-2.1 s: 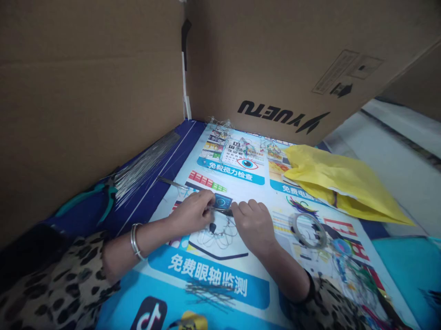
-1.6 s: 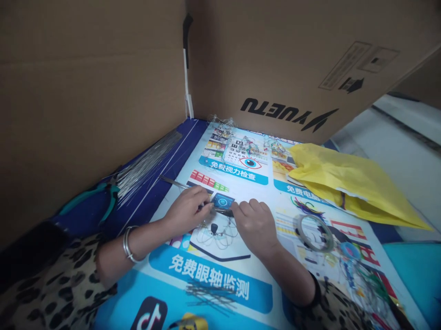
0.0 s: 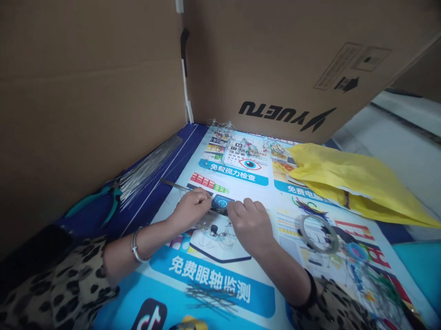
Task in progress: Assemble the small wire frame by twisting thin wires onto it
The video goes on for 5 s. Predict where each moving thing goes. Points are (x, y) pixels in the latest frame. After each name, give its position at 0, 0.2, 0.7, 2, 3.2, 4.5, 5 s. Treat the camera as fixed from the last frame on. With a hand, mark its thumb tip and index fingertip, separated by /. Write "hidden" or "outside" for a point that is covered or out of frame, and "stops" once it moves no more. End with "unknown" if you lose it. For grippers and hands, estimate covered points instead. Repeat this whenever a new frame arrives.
dark needle-nose pliers: (227, 213) (227, 214) (225, 214) (230, 223) (229, 221) stops
left hand: (210, 201)/(203, 212) (210, 201)/(205, 212) (212, 209)/(219, 209) (210, 212)/(214, 214) (211, 214)/(214, 215) (209, 219)/(211, 219) (208, 218)/(211, 219)
right hand: (234, 208)/(232, 209) (236, 210)/(234, 214) (236, 215)/(232, 218) (241, 222)/(238, 224) (236, 218)/(235, 217) (235, 214)/(233, 213) (233, 212)/(231, 212)

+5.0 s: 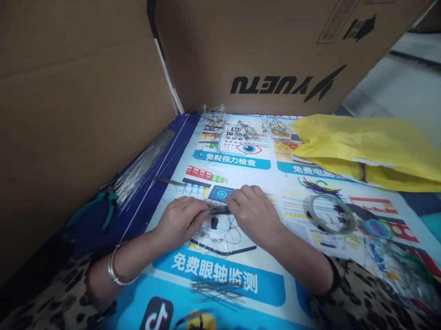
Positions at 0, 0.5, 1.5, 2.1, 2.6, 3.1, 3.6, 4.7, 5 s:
left hand: (205, 212)/(209, 213) (206, 213)/(209, 213) (207, 212)/(210, 212) (208, 215)/(212, 216) (209, 216)/(214, 215) (207, 219)/(213, 220) (207, 215)/(214, 214) stops
right hand: (233, 203)/(231, 203) (232, 203)/(232, 205) (233, 205)/(232, 206) (233, 205)/(232, 208) (235, 205)/(233, 207) (235, 205)/(233, 208) (238, 206)/(236, 210) stops

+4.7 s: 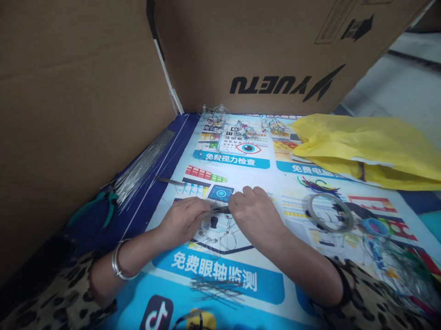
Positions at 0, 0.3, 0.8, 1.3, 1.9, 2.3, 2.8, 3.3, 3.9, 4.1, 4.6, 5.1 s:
dark needle-nose pliers: (227, 210) (227, 210) (247, 202) (221, 253) (223, 249) stops
left hand: (207, 213)/(211, 213) (208, 213)/(212, 213) (206, 211)/(211, 211) (208, 211)/(213, 213) (214, 214)/(218, 218) (215, 214)/(219, 219) (216, 214)/(216, 219) (216, 214)/(216, 220) (218, 220)/(217, 223) (218, 220)/(218, 223) (218, 225)/(221, 227) (216, 221)/(218, 223)
right hand: (240, 206)/(238, 211) (239, 206)/(237, 210) (252, 205)/(256, 205) (228, 247)/(216, 231) (230, 244)/(222, 234) (228, 243)/(222, 235) (230, 241)/(223, 234) (230, 240)/(223, 235) (230, 239)/(224, 236) (231, 239)/(225, 236) (229, 240)/(225, 238) (233, 239)/(223, 235)

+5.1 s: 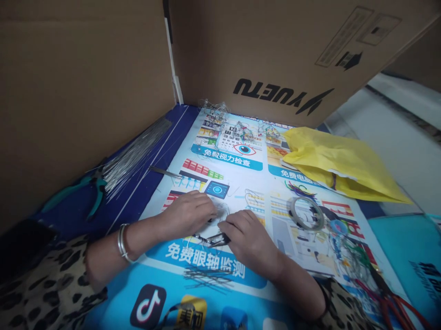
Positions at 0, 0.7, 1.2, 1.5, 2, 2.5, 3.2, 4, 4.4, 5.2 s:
dark needle-nose pliers: (220, 239) (228, 218) (234, 210) (228, 210) (228, 211) (227, 212) (228, 214) (236, 207) (230, 212) (228, 212)
left hand: (214, 214)/(214, 217) (208, 206)/(210, 207) (208, 205)/(210, 205) (206, 206)/(213, 208) (202, 207)/(214, 211) (207, 210)/(215, 214) (209, 214)/(213, 217) (207, 206)/(211, 207) (210, 206)/(213, 209) (209, 211)/(211, 212)
right hand: (228, 232)/(218, 228) (225, 225)/(225, 212) (231, 214)/(233, 204) (229, 216)/(231, 206) (236, 212)/(231, 206) (235, 213)/(233, 213) (236, 214)/(235, 217) (234, 212)/(240, 209) (230, 216)/(236, 213) (236, 215)/(235, 216)

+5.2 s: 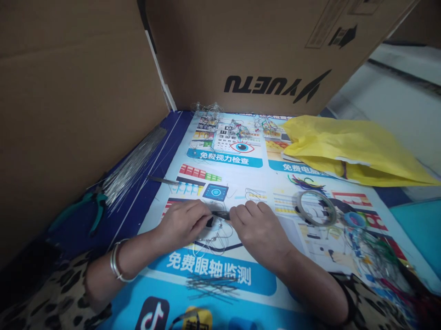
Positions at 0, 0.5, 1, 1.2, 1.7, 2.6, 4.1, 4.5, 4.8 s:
dark needle-nose pliers: (227, 215) (228, 216) (233, 213) (229, 216) (227, 216) (231, 216) (247, 223) (246, 229) (239, 234)
right hand: (236, 218)/(236, 219) (237, 217)/(236, 218) (241, 217)/(241, 219) (237, 218)/(236, 219) (236, 219)/(234, 219) (234, 219)/(240, 219) (247, 227)/(255, 232) (245, 232)/(252, 240) (238, 238)/(247, 242)

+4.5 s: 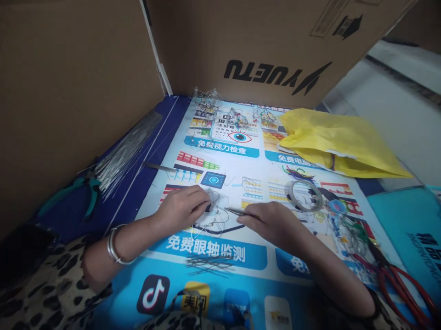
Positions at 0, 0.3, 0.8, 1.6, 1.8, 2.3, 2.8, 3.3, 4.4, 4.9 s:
dark needle-nose pliers: (242, 214) (236, 218) (241, 214) (239, 198) (247, 199) hidden hidden hidden hidden hidden
right hand: (241, 216)/(248, 223) (235, 222)/(242, 226) (242, 219)/(250, 221) (246, 197)/(245, 200) (247, 205)/(254, 204) (230, 196)/(230, 194) (223, 194)/(223, 194) (228, 194)/(224, 196) (226, 195)/(220, 200) (222, 196)/(219, 201)

